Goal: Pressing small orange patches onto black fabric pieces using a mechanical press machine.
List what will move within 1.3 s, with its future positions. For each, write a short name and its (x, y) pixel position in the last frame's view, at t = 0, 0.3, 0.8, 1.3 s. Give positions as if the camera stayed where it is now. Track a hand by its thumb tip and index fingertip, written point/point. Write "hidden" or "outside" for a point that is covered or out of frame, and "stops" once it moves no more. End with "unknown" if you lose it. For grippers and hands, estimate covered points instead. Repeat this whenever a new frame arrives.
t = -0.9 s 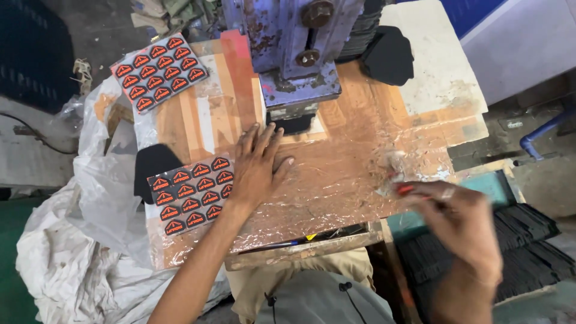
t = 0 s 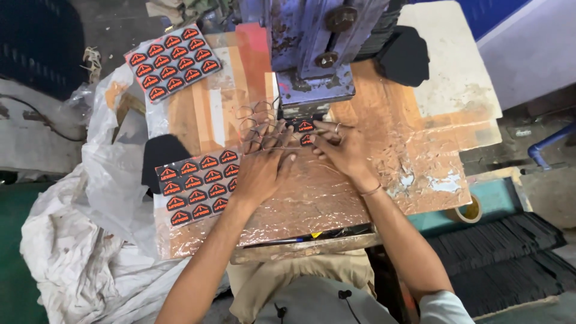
left hand: (294, 155)/(289, 125) (294, 155)/(289, 124) (283, 212)/(295, 162) (372, 245)/(384, 226)
right hand: (315, 137)/(315, 119) (315, 138)/(315, 121) (326, 155)/(323, 142) (342, 170)/(341, 163)

